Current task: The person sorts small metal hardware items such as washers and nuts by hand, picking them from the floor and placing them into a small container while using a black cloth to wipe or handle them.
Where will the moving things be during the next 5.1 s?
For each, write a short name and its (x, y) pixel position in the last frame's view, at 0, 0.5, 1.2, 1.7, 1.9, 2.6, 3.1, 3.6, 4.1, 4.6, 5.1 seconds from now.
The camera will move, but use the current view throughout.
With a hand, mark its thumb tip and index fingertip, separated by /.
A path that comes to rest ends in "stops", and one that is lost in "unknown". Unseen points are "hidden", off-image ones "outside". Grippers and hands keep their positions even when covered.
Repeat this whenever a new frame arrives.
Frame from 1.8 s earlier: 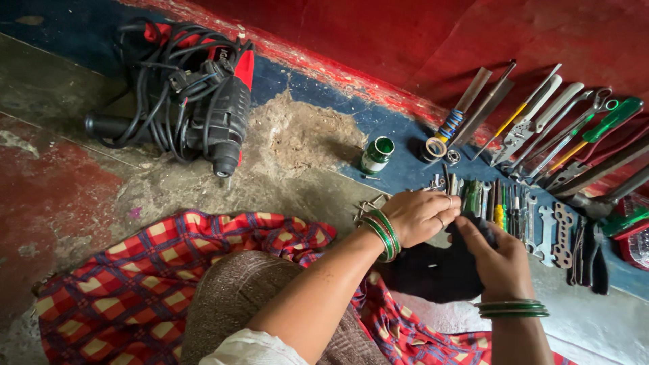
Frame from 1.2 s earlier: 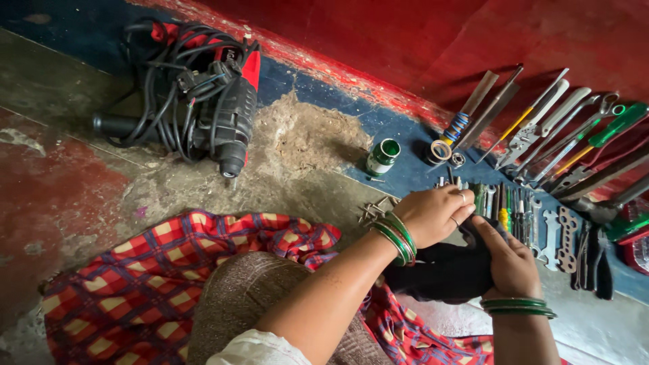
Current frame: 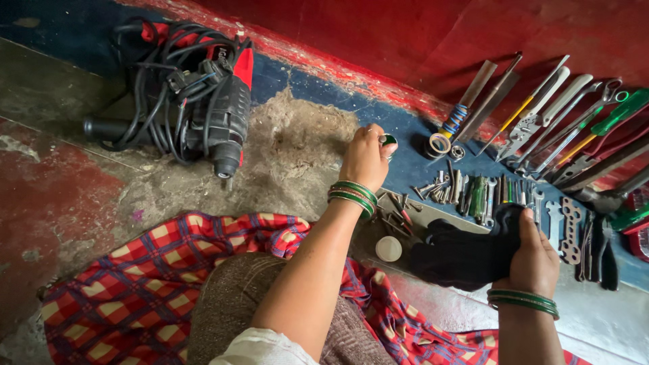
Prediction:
black cloth: (464, 254) (454, 254) (432, 261) (452, 262) (456, 252) (431, 265) (433, 264) (442, 263) stops
long metal screw: hidden hidden hidden (481, 229) (476, 213) (461, 244) (451, 215) (382, 148) (370, 136) hidden hidden
thin metal screw: (372, 175) (372, 175) (372, 175) (372, 175) (372, 175) (372, 175) (372, 175) (372, 175) (372, 175) (372, 175) (398, 190)
left hand: (392, 144)/(379, 133) (392, 213)/(394, 214) (448, 206)/(448, 206) (470, 227)/(462, 237) (466, 217)/(460, 231) (459, 210)/(460, 213) (457, 202)/(455, 203) (384, 128)/(384, 126) (380, 129)/(381, 121) (366, 159)/(368, 159) (369, 184)/(366, 173)
right hand: (531, 213)/(517, 216) (507, 212)/(494, 214) (448, 224)/(457, 223) (508, 206)/(490, 220) (522, 211)/(493, 211) (464, 224)/(450, 223) (455, 229)/(440, 221) (469, 221)/(463, 222) stops

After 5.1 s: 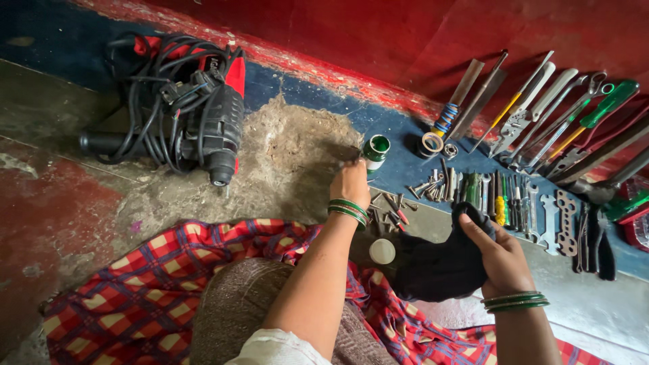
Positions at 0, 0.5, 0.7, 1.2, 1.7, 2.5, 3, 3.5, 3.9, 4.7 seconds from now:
black cloth: (442, 265) (429, 263) (421, 265) (439, 254) (444, 261) (434, 258) (428, 258) (430, 259) (426, 261) (438, 260)
thin metal screw: (394, 191) (420, 205) (423, 198) (431, 181) hidden hidden hidden hidden hidden hidden
small metal screw: hidden hidden hidden hidden hidden hidden hidden hidden (436, 195) (373, 146)
left hand: (366, 186)/(362, 176) (411, 201)/(408, 200) (433, 201)/(425, 208) (415, 162)/(403, 177) (390, 147)/(375, 159) (381, 211)/(388, 209) (447, 204)/(447, 200) (445, 195)/(433, 200) (438, 195)/(424, 206) (382, 151)/(374, 133)
right hand: (467, 220)/(462, 218) (453, 217)/(457, 214) (438, 218)/(450, 215) (454, 217)/(465, 208) (457, 221)/(468, 215) (451, 221)/(459, 213) (444, 216)/(452, 215) (447, 215)/(453, 211) (440, 221)/(449, 207) (461, 220)/(469, 214)

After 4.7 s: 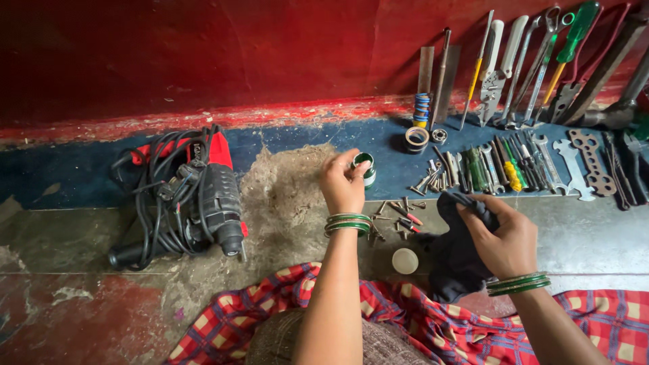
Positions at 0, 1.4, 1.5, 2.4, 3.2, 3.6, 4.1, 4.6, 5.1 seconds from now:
black cloth: (456, 255) (448, 261) (446, 266) (449, 256) (454, 250) (452, 250) (445, 256) (444, 253) (457, 246)
silver metal screw: hidden (420, 194) (423, 210) (429, 199) (370, 164) (370, 163) (367, 166) (365, 166) hidden
left hand: (367, 166)/(353, 153) (408, 197)/(413, 196) (422, 208)/(428, 208) (432, 204)/(438, 203) (375, 160)/(372, 159) (377, 160)/(374, 158) (376, 160)/(374, 158) (375, 159)/(373, 157) (397, 201)/(384, 197)
right hand: (464, 208)/(472, 198) (451, 219)/(452, 195) (447, 221)/(446, 194) (447, 207)/(458, 195) (463, 198)/(463, 201) (464, 202)/(463, 205) (461, 206)/(455, 209) (460, 205)/(454, 208) (506, 204)/(510, 199)

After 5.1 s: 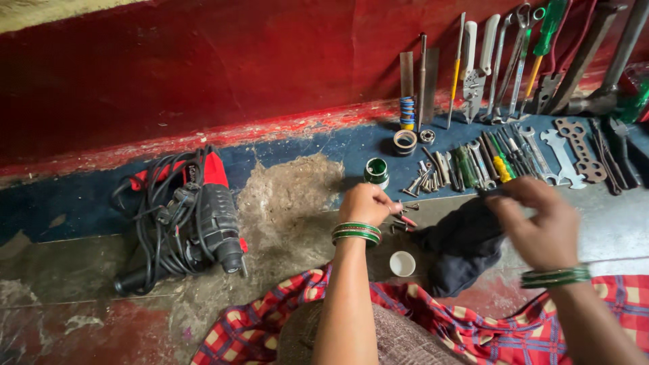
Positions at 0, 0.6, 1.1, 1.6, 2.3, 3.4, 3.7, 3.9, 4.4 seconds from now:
black cloth: (462, 243) (561, 220) (496, 263) (481, 253) (465, 256) (472, 263) stops
screw with red sleeve: (406, 220) (406, 220) (406, 220) (437, 222) hidden hidden (370, 173) (367, 172) hidden
left hand: (399, 205)/(387, 202) (385, 204)/(376, 202) (387, 216)/(390, 210) (418, 214)/(421, 207) (442, 203)/(439, 202) (364, 174)/(361, 171) (371, 173)/(364, 165) (372, 168)/(367, 165) (363, 192)/(358, 191)
right hand: (505, 198)/(509, 193) (612, 179)/(609, 170) (497, 217)/(500, 215) (480, 228)/(470, 212) (457, 218)/(441, 216) (471, 223)/(462, 221) (468, 226)/(461, 224) stops

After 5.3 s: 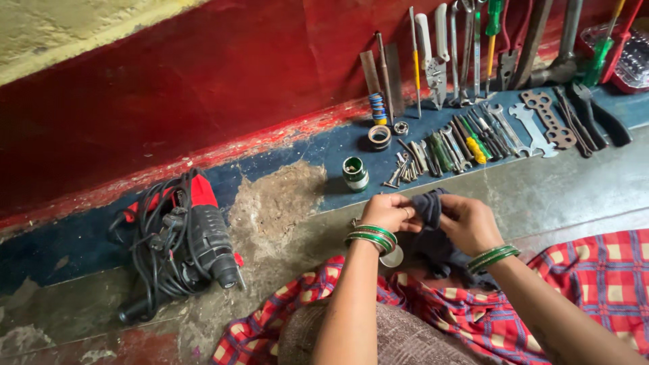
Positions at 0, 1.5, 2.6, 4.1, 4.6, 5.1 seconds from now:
small metal screw: hidden hidden hidden (419, 192) (383, 180) (352, 170)
left hand: (415, 211)/(419, 208) (414, 185)/(415, 182) (351, 165)/(349, 174) (419, 193)/(423, 186) (415, 188)/(412, 188) (352, 165)/(350, 173)
right hand: (437, 216)/(432, 201) (442, 184)/(437, 177) (456, 182)/(448, 189) (459, 183)/(448, 187) (439, 197)/(446, 186) (446, 191)/(453, 184)

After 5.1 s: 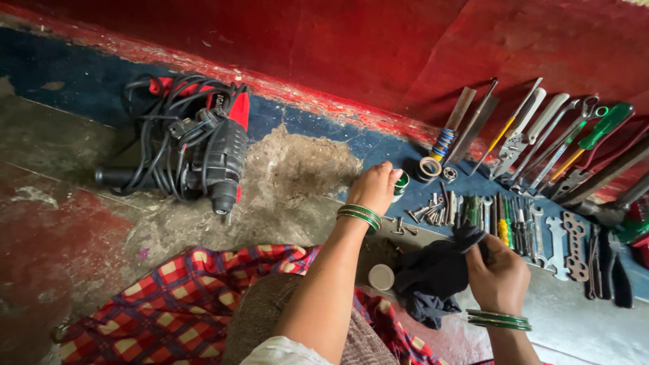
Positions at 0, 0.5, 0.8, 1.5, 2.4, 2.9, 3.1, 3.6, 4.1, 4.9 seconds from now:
small metal screw: hidden hidden hidden (443, 233) (442, 224) (441, 219) (403, 175) hidden hidden hidden
left hand: (399, 168)/(389, 174) (366, 223)/(371, 222) (385, 224)/(389, 221) (451, 226)/(446, 222) (463, 230)/(451, 229) (451, 215)/(450, 212) (406, 172)/(405, 172) (387, 185)/(376, 183) (401, 224)/(396, 224) (451, 230)/(450, 229)
right hand: (468, 240)/(475, 238) (466, 242)/(472, 240) (468, 243)/(469, 240) (457, 235)/(447, 229) (468, 235)/(457, 231) (470, 239)/(452, 238) (469, 241)/(451, 241) (482, 238)/(463, 238) (471, 240)/(459, 236) (478, 238)/(463, 252)

